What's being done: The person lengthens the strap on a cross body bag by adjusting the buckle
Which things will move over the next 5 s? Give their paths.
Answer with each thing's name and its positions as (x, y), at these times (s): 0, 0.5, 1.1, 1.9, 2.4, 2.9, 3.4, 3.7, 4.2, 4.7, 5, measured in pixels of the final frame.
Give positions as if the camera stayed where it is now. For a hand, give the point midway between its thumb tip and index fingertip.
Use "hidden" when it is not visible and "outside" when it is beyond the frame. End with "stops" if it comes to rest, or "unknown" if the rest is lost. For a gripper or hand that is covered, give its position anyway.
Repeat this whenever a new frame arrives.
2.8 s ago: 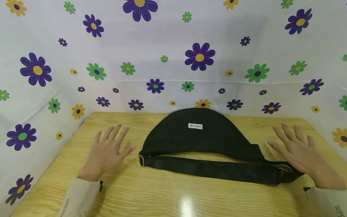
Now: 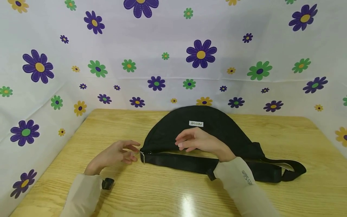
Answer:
left hand: (139, 148) (142, 149) (144, 149) (149, 146) (150, 147) (154, 147) (155, 148) (155, 148) (156, 149) stops
right hand: (179, 141) (174, 144) (172, 145) (170, 149) (169, 150) (168, 148) (168, 148) (168, 148) (167, 147) (166, 147) (163, 147)

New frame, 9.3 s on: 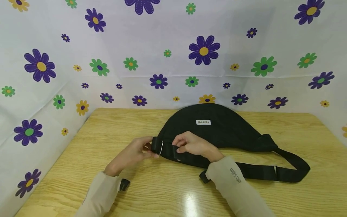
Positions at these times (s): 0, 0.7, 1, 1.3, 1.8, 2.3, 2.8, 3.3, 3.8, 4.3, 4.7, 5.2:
right hand: (176, 148) (169, 146) (170, 147) (175, 149) (169, 146) (168, 145) (171, 146) (163, 145) (161, 148) (162, 148) (171, 145) (180, 144)

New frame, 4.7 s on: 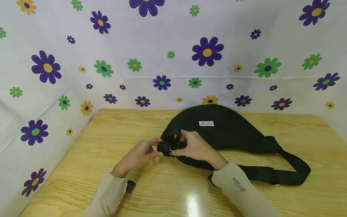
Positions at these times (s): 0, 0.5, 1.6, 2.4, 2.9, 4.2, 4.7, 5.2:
left hand: (164, 147) (163, 147) (160, 147) (160, 147) (160, 149) (193, 139) (202, 138) (208, 139)
right hand: (174, 146) (183, 145) (198, 149) (215, 151) stops

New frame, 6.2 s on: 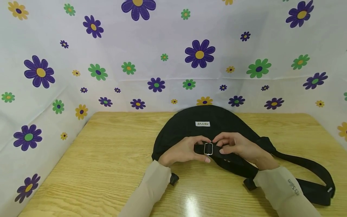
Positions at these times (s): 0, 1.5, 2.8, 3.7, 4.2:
left hand: (211, 149) (209, 151) (213, 149) (207, 141) (209, 143)
right hand: (215, 146) (223, 152) (214, 148) (220, 148) (218, 148)

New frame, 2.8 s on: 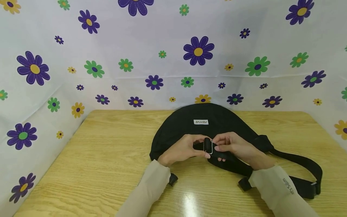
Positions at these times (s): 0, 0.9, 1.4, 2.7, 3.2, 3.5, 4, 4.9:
left hand: (211, 147) (205, 139) (207, 141) (201, 142) (208, 145) stops

